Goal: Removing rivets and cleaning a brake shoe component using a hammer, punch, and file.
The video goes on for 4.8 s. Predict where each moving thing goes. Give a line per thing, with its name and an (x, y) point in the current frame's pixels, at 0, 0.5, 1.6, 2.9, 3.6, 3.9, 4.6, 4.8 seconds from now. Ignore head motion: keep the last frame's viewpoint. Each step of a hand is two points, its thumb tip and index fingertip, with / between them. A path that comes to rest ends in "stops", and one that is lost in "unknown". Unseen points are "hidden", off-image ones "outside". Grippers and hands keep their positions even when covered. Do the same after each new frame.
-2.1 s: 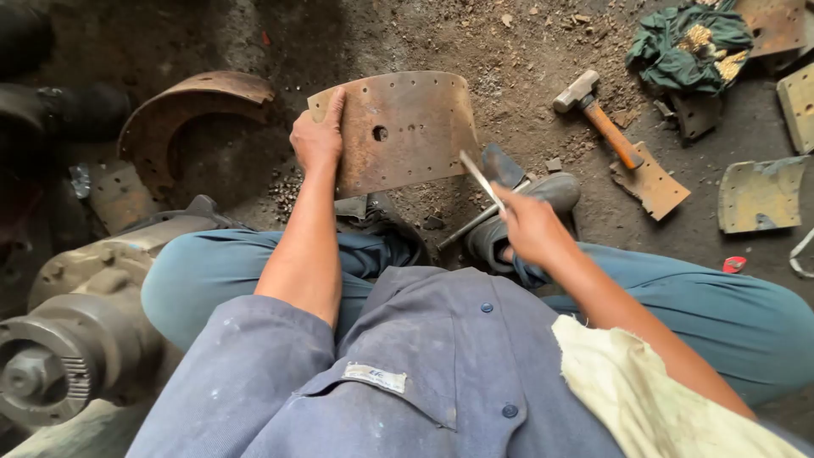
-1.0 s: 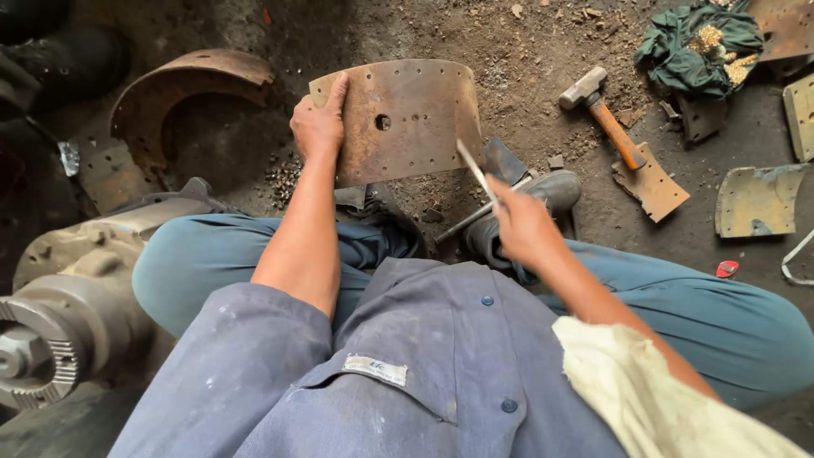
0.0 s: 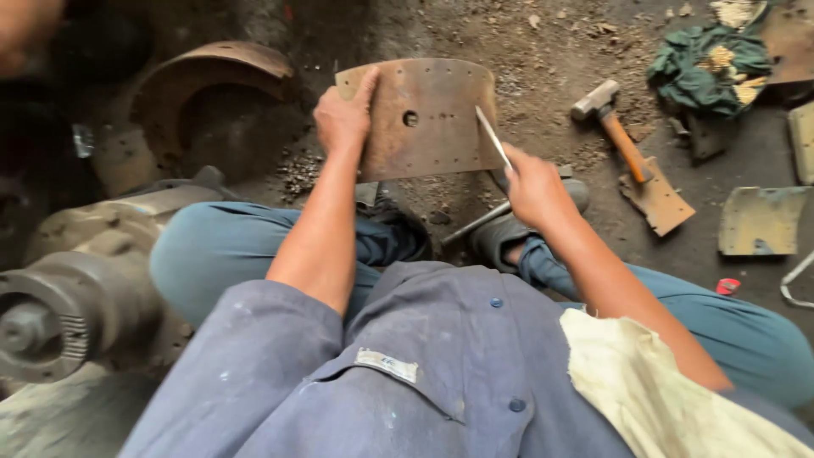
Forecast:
rusty curved brake shoe: (420, 117) (418, 116) (422, 119) (453, 105) (477, 104) (474, 107) stops
green-handled screwdriver: (510, 167) (502, 201) (490, 206) (496, 207) (496, 206) (472, 170) (615, 169) (595, 159)
left hand: (375, 71)/(350, 93) (377, 65)/(350, 89) (390, 69)/(361, 90) (440, 63)/(400, 70) (433, 61)/(439, 75) (422, 63)/(435, 74) (416, 59)/(419, 76) (409, 64)/(411, 78)
right hand: (507, 168)/(498, 142) (505, 209)/(497, 182) (503, 215)/(492, 187) (527, 208)/(518, 179) (537, 226)/(524, 186) (517, 190)/(500, 154) (617, 178)/(618, 150) (586, 177)/(584, 152)

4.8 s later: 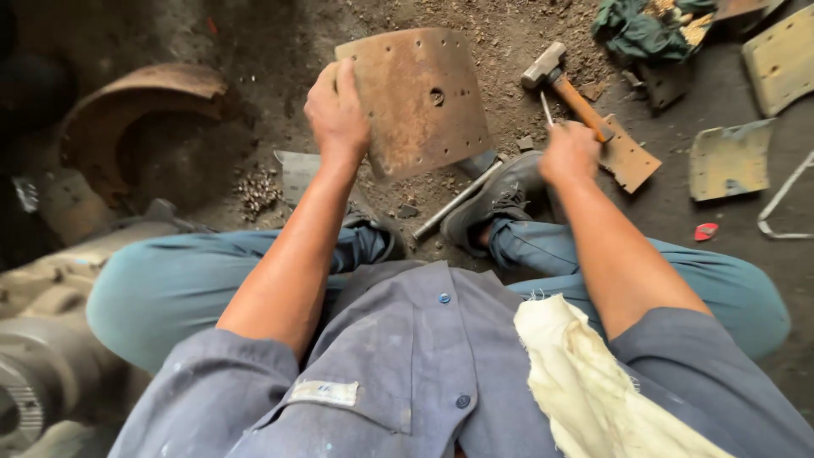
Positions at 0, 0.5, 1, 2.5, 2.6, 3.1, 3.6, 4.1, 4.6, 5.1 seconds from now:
rusty curved brake shoe: (417, 102) (421, 91) (439, 75) (430, 56) (423, 35) (421, 61) (415, 69) (421, 78) (421, 80) (410, 82)
green-handled screwdriver: (553, 132) (606, 120) stops
dark folded sandpaper piece: (477, 163) hidden hidden (387, 41) (354, 75) outside (389, 9) (458, 104) (464, 25) outside
left hand: (343, 61)/(349, 75) (336, 49)/(344, 68) (359, 27)/(366, 47) (363, 12)/(383, 23) (354, 11)/(384, 28) (364, 44)/(367, 26) (350, 35)/(374, 62) (354, 44)/(356, 72) (346, 41)/(353, 66) (338, 47)/(343, 77)
right hand: (551, 150)/(545, 125) (490, 142)/(498, 120) (486, 140)/(493, 112) (456, 51)/(441, 55) (455, 56)/(434, 46) (425, 2)/(415, 6) (429, 15)/(413, 11) (465, 118)/(454, 100) (460, 57)/(444, 41) (477, 10)/outside

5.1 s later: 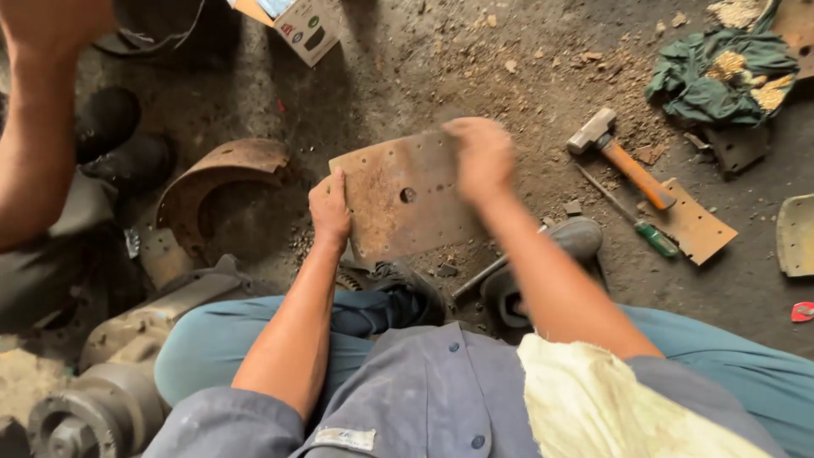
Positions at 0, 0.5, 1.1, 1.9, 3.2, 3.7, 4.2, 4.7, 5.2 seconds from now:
rusty curved brake shoe: (407, 197) (405, 178) (414, 165) (403, 31) (426, 62) (438, 66) (455, 142) (439, 134) (425, 144)
dark folded sandpaper piece: (452, 142) (460, 192) (527, 179) (575, 196) (569, 207) (559, 223) (633, 204) stops
green rag holding brass rivets: (722, 76) (722, 76) (722, 76) (722, 76) (722, 76) (722, 76) (730, 81) (639, 91) (433, 126)
left hand: (340, 172)/(348, 194) (326, 166)/(348, 173) (335, 170)/(351, 181) (409, 89)/(370, 57) (427, 121)/(422, 102) (436, 132)/(406, 117) (427, 221)/(404, 184) (427, 247)/(414, 189) (427, 217)/(419, 184)
right hand: (466, 137)/(452, 128) (471, 200)/(457, 193) (530, 189)/(528, 183) (590, 192)/(581, 178) (582, 200)/(576, 181) (569, 215)/(573, 206) (692, 119)/(784, 66) (657, 87)/(668, 74) (461, 140)/(461, 123)

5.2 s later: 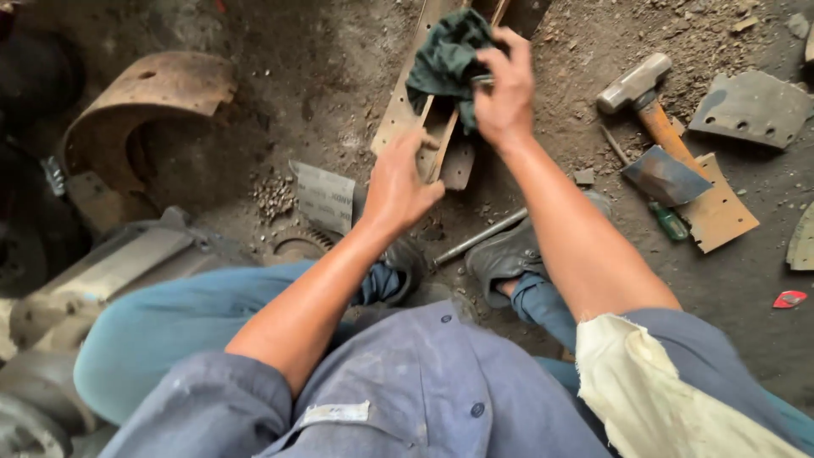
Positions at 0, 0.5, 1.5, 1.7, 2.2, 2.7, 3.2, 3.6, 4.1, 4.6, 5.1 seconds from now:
rusty curved brake shoe: (445, 89) (450, 73) (456, 85) (464, 100) (466, 111) (470, 102) (485, 100) (488, 102) (497, 89) (490, 94) (475, 94)
green-handled screwdriver: (649, 193) (649, 193) (649, 193) (649, 193) (629, 199) (565, 262) (529, 239) (521, 237) (534, 252) (549, 212) (529, 165)
dark folded sandpaper piece: (666, 177) (666, 177) (666, 177) (666, 177) (630, 193) (616, 194) stops
green rag holding brass rivets: (454, 61) (531, 29) (504, 141) (607, 70) stops
left hand: (438, 182)/(431, 141) (448, 179)/(438, 130) (451, 186)/(440, 147) (459, 189)/(445, 153) (455, 198)/(441, 163) (462, 189)/(446, 143) (475, 193)/(460, 146) (479, 188)/(460, 141) (479, 190)/(461, 144) (476, 197)/(458, 151) (472, 194)/(451, 152)
right hand: (484, 76)/(486, 53) (491, 83)/(506, 64) (545, 146)/(544, 138) (701, 139)/(702, 137) (613, 239)/(635, 229) (565, 279)/(562, 246) (524, 236)/(519, 212) (515, 233)/(512, 209) (527, 253)/(522, 222) (535, 209)/(537, 180) (516, 175)/(516, 150)

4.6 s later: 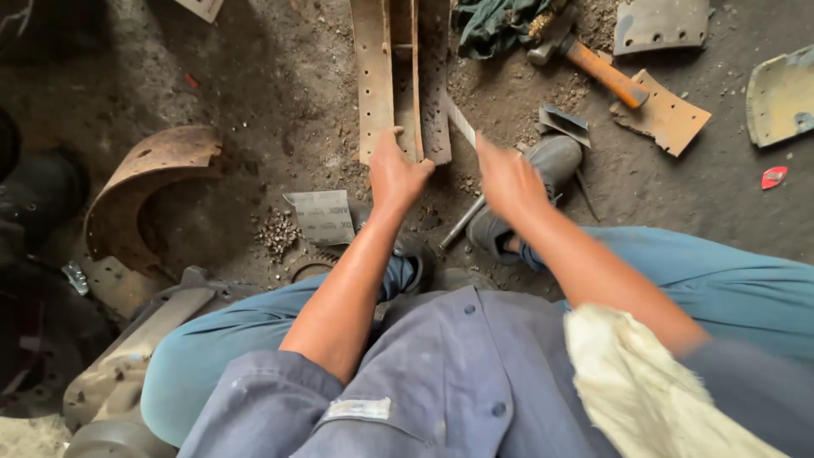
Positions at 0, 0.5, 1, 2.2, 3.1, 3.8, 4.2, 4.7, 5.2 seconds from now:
rusty curved brake shoe: (402, 74) (391, 79) (394, 77) (378, 90) (379, 75) (449, 29) (413, 126) (392, 112) (414, 93)
green-handled screwdriver: (482, 149) (452, 116) (473, 142) (463, 165) (516, 99) (494, 101) stops
left hand: (427, 166)/(399, 133) (423, 165)/(393, 136) (425, 185)/(387, 145) (422, 174)/(380, 137) (408, 118)/(373, 101) (394, 100)/(439, 67) (366, 166)/(403, 158) (422, 177)/(385, 147) (451, 167)/(415, 152)
right hand: (480, 157)/(474, 133) (454, 135)/(449, 115) (472, 163)/(466, 145) (450, 180)/(446, 157) (521, 129)/(543, 92) (534, 16)/(480, 22) (443, 100)/(447, 114) (496, 137)/(499, 133) (463, 168)/(471, 153)

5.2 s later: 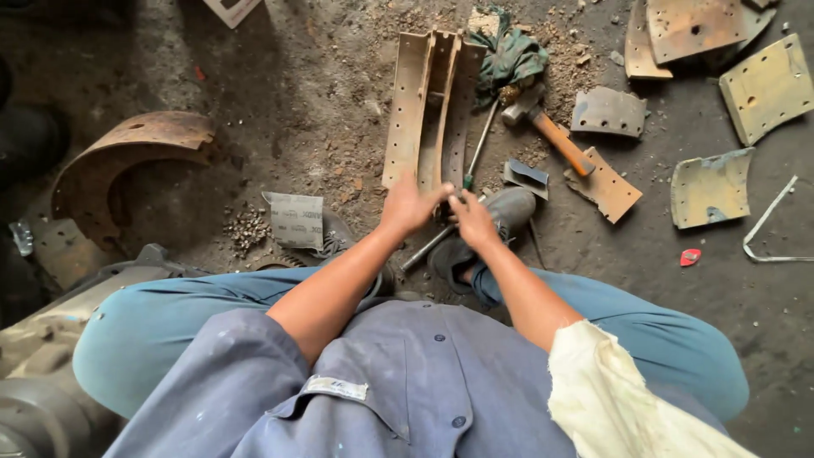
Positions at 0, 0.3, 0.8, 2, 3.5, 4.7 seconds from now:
rusty curved brake shoe: (431, 117) (452, 122) (466, 118) (428, 162) (448, 149) (411, 151)
green-handled screwdriver: (480, 150) (480, 150) (480, 150) (526, 174) (469, 154) (495, 87)
left hand: (449, 188)/(418, 170) (446, 236)/(432, 173) (466, 189)/(455, 155) (444, 173)/(431, 170) (439, 170)/(435, 169) (454, 186)/(440, 175)
right hand: (455, 197)/(464, 188) (460, 191)/(447, 194) (493, 179)/(471, 180) (521, 180)/(536, 175) (483, 164)/(477, 152) (478, 92)/(485, 94)

